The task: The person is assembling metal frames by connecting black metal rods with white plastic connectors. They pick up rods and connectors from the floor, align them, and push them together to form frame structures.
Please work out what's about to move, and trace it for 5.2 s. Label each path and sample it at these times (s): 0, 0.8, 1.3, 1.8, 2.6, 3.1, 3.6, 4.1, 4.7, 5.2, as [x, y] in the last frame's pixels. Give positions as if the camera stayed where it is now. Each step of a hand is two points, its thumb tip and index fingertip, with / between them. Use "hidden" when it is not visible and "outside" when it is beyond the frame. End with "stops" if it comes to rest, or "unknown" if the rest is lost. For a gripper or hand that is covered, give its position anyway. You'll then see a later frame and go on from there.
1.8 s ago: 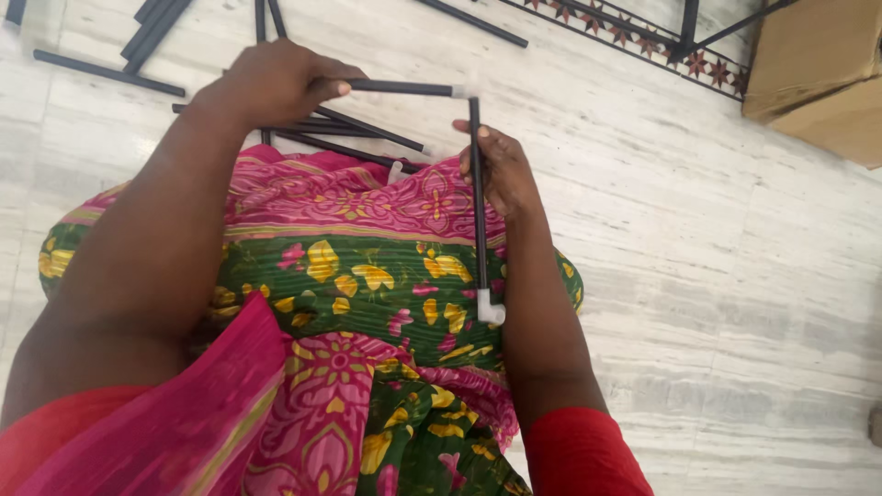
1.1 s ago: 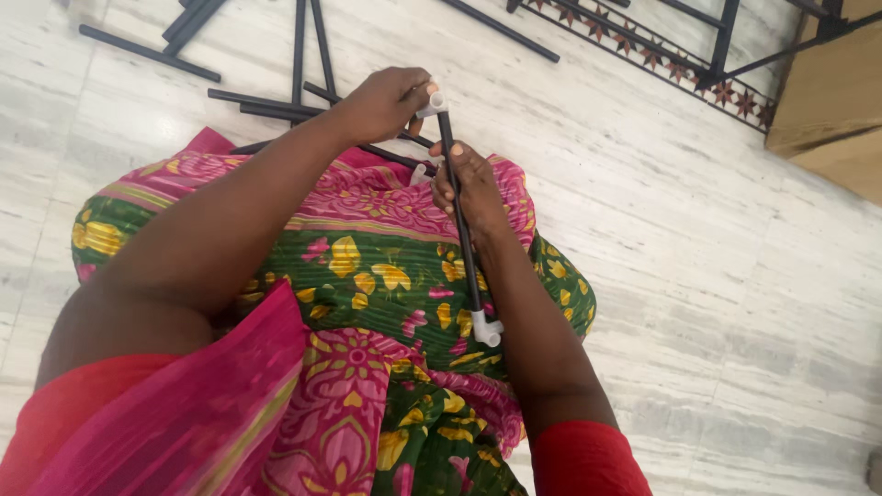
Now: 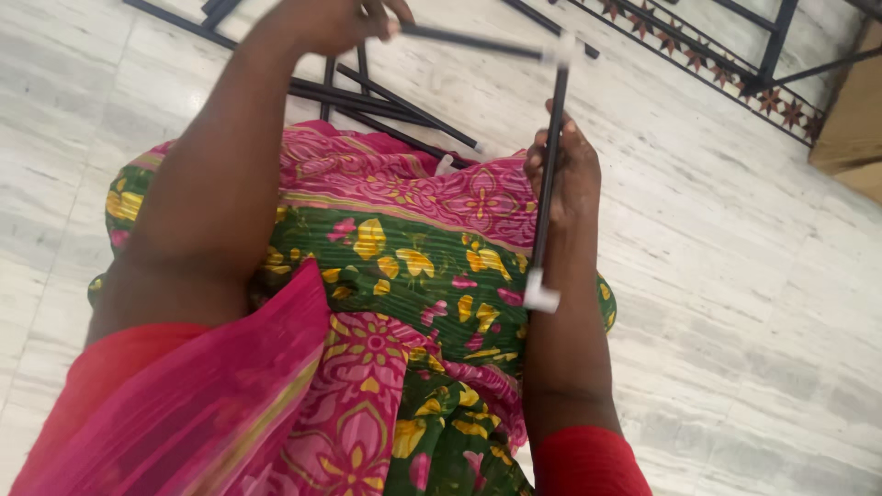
black metal rod: [549, 168] [621, 114] [626, 121] [618, 117] [610, 116] [609, 113] [611, 117] [618, 120] [610, 106] [598, 100]
black metal rod: [379, 109] [379, 109] [379, 109] [352, 60] [369, 71] [507, 175] [506, 199] [501, 166] [505, 163] [418, 129]
white plastic connector: [539, 293] [562, 207] [559, 206] [554, 203] [544, 201] [522, 191] [535, 180] [532, 192] [533, 189] [552, 199]
left hand: [385, 32]/[390, 21] [338, 102]/[333, 85] [366, 97]/[364, 88] [374, 72]/[370, 57] [387, 93]/[382, 67] [527, 220]/[509, 183] [526, 212]/[531, 184] [529, 182]/[516, 182] [529, 181]/[519, 166] [469, 171]/[492, 152]
right hand: [570, 125]/[550, 112] [624, 129]/[608, 106] [628, 138]/[614, 111] [623, 132]/[609, 106] [612, 129]/[595, 109] [598, 128]/[590, 106] [609, 131]/[602, 105] [620, 135]/[610, 108] [589, 128]/[585, 103] [599, 126]/[575, 101]

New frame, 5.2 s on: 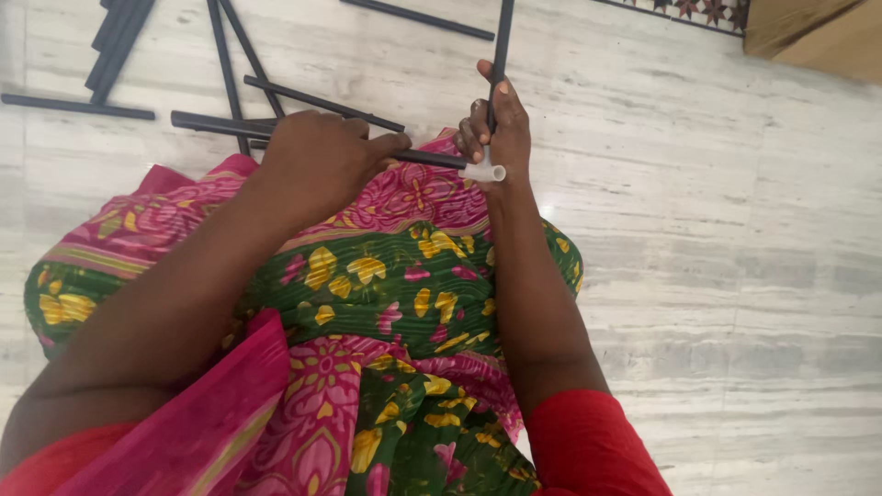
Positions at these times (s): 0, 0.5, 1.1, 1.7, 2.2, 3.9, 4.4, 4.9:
black metal rod: [499, 58] [490, 59] [483, 55] [468, 50] [429, 58] [464, 34] outside [417, 67]
black metal rod: [320, 141] [330, 164] [342, 168] [374, 256] [395, 262] [386, 214] [347, 147] [322, 135]
white plastic connector: [485, 169] [486, 171] [482, 168] [503, 194] [498, 188] [502, 197] [454, 105] [394, 133]
left hand: [383, 167]/[401, 142] [380, 178]/[411, 156] [400, 180]/[411, 154] [326, 61]/outside outside/[274, 13] unknown
right hand: [507, 84]/[479, 66] [499, 86]/[470, 69] [491, 81]/[464, 66] [501, 104]/[457, 85] [497, 96]/[443, 89] [505, 117]/[460, 89] [455, 61]/[436, 38] [413, 91]/[407, 80]

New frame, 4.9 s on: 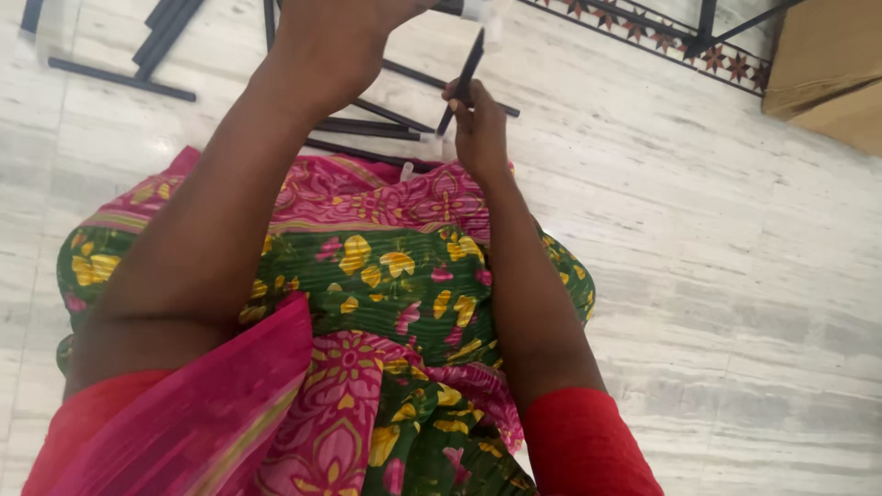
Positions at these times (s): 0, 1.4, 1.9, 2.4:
black metal rod: [463, 80] [439, 120] [475, 142] [524, 144]
black metal rod: hidden [284, 31] [425, 33] [569, 18]
black metal rod: [361, 131] [312, 137] [364, 132] [400, 84]
white plastic connector: [481, 11] [455, 73] [540, 102] [616, 116]
white plastic connector: [431, 139] hidden hidden [443, 160]
left hand: [377, 10]/outside [477, 114]/[451, 60] [431, 29]/outside [332, 46]/[316, 30]
right hand: [455, 102]/[452, 90] [432, 121]/[433, 121] [526, 97]/[566, 76] [612, 92]/[620, 99]

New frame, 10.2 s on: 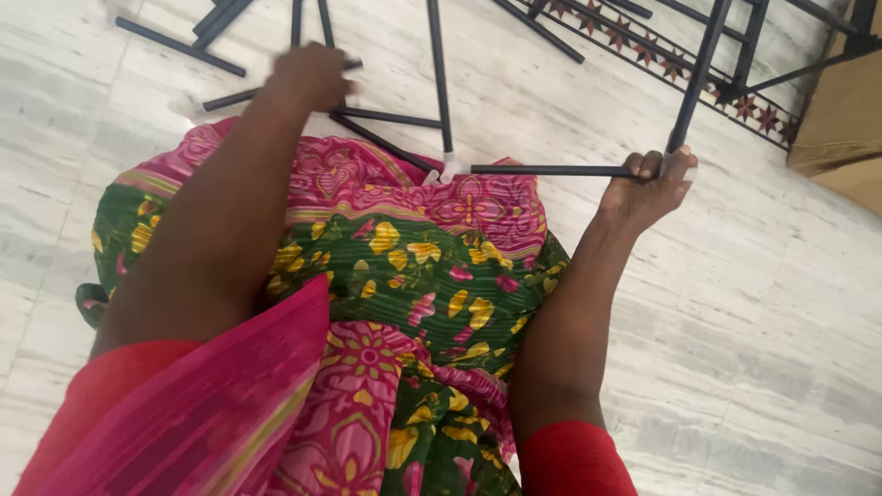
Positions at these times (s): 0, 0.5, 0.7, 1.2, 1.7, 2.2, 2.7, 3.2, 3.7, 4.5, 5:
black metal rod: [558, 171] [550, 179] [555, 185] [556, 195] [554, 199] [555, 191] [547, 194] [545, 195] [540, 196] [524, 204] [546, 194]
black metal rod: [710, 41] [681, 37] [673, 37] [656, 40] [642, 37] [632, 3] [620, 8] [619, 14] [612, 22] [549, 87] [559, 90]
black metal rod: [440, 69] [412, 84] [403, 94] [387, 137] [401, 139] [400, 137] [401, 139] [405, 132] [427, 144] [408, 155] [418, 146]
white plastic connector: [681, 171] [669, 162] [677, 163] [677, 161] [673, 166] [671, 155] [664, 155] [663, 155] [653, 154] [615, 159] [595, 162]
white plastic connector: [453, 165] [445, 192] [453, 204] [457, 223] [461, 225] [459, 220] [455, 222] [456, 221] [449, 224] [454, 232] hidden
white plastic connector: hidden hidden hidden hidden [339, 24] [329, 46] [337, 56] [339, 39] [333, 33] [353, 65] [361, 72]
left hand: [358, 88]/[342, 71] [401, 151]/[409, 126] [393, 91]/[416, 67] [400, 91]/[403, 89] [329, 16]/[334, 17] [326, 40]/[320, 42] [335, 28]/[326, 37] [340, 41]/[327, 27] [335, 55]/[335, 19] [350, 78]/[354, 56] [358, 89]/[360, 64]
right hand: [687, 150]/[685, 160] [673, 144]/[673, 153] [676, 143]/[677, 154] [673, 146]/[678, 150] [671, 150]/[676, 152] [667, 139]/[674, 142] [661, 136]/[668, 140] [659, 136]/[666, 140] [648, 138]/[652, 141] [584, 148]/[614, 148] [415, 173]/[427, 144]

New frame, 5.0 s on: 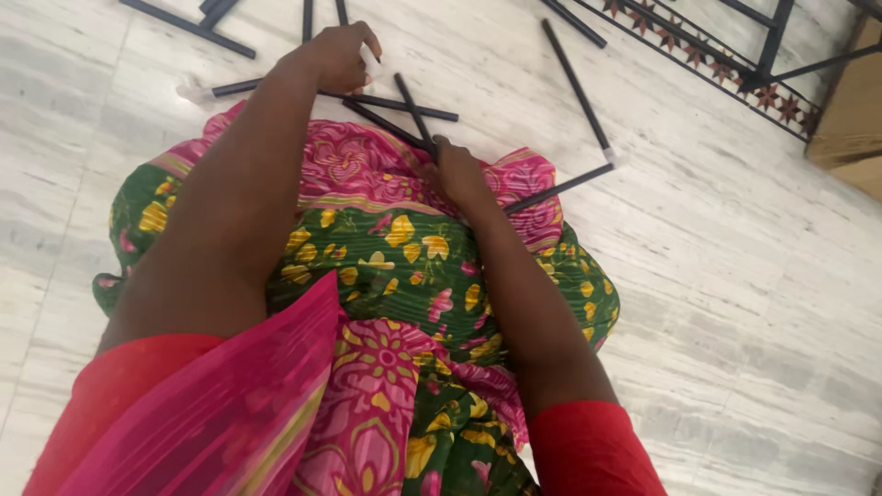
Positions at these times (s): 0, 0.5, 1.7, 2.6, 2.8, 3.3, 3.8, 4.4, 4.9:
black metal rod: [558, 189] [557, 191] [564, 161] [604, 133] [606, 126] [605, 127] [608, 114] [603, 108] [600, 108]
black metal rod: [575, 83] [561, 82] [547, 47] [588, 20] [594, 19] [593, 25] hidden hidden hidden
black metal rod: [427, 138] [426, 141] [437, 137] [464, 130] [465, 125] [468, 123] [466, 131] [471, 131] [470, 138]
white plastic connector: [609, 157] [602, 154] [605, 109] [661, 64] [664, 56] [659, 61] [662, 44] hidden hidden
white plastic connector: hidden hidden hidden [542, 202] [544, 199] [545, 196] [548, 193] [559, 185] [558, 181]
white plastic connector: [371, 61] [374, 49] [372, 57] [387, 48] [388, 52] [383, 46] [384, 70] [387, 78] [383, 86]
left hand: [367, 79]/[370, 52] [373, 65]/[375, 37] [373, 60]/[382, 51] [392, 57]/[395, 36] [397, 41]/[395, 35] [372, 59]/[394, 22] [388, 75]/[388, 64] [394, 75]/[390, 62] [391, 93]/[395, 84]
right hand: [424, 166]/[437, 136] [434, 175]/[432, 135] [448, 166]/[443, 127] [475, 153]/[467, 114] [476, 152]/[468, 111] [479, 151]/[470, 111] [479, 156]/[467, 120] [488, 155]/[476, 118] [484, 156]/[467, 122]

